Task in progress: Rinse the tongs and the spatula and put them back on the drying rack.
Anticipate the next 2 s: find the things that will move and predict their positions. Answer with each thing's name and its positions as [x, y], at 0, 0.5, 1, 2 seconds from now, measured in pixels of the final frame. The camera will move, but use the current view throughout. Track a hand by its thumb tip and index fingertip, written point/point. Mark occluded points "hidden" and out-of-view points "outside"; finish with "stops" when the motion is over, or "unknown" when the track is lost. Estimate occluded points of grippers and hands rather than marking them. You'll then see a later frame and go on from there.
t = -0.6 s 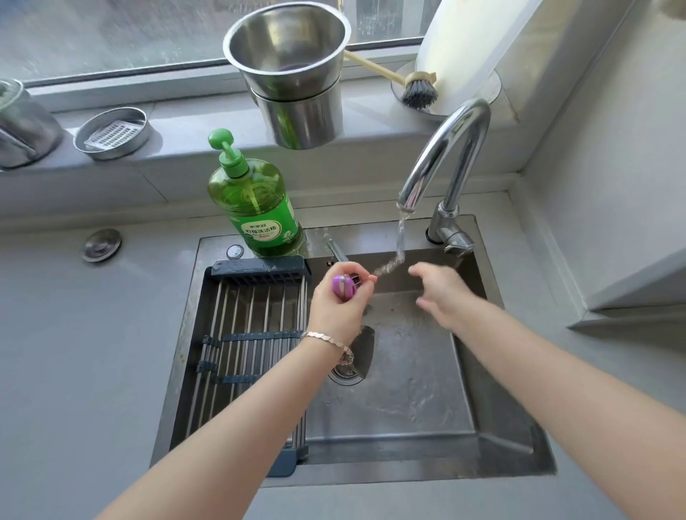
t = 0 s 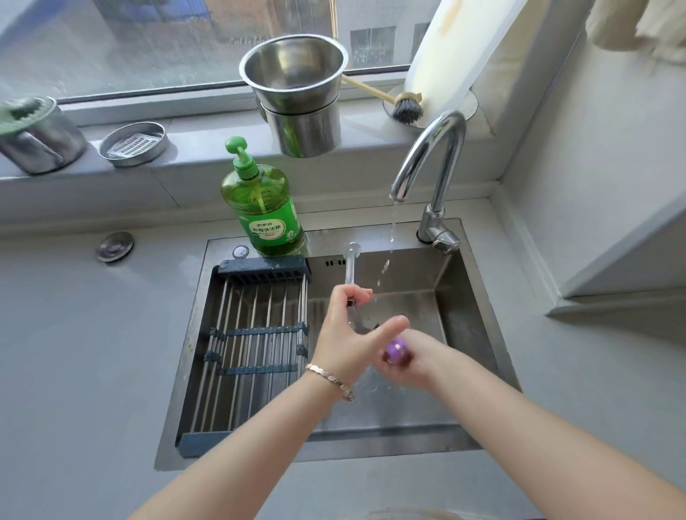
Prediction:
metal tongs: [350, 279] [337, 324] [319, 325] [254, 358]
metal spatula with purple handle: [386, 341] [443, 347] [445, 327] [354, 355]
left hand: [407, 322]/[373, 297] [334, 340]/[335, 312] [308, 343]/[310, 325] [252, 379]/[253, 373]
right hand: [373, 345]/[376, 343] [464, 375]/[456, 362] [454, 352]/[460, 355] [346, 374]/[353, 368]

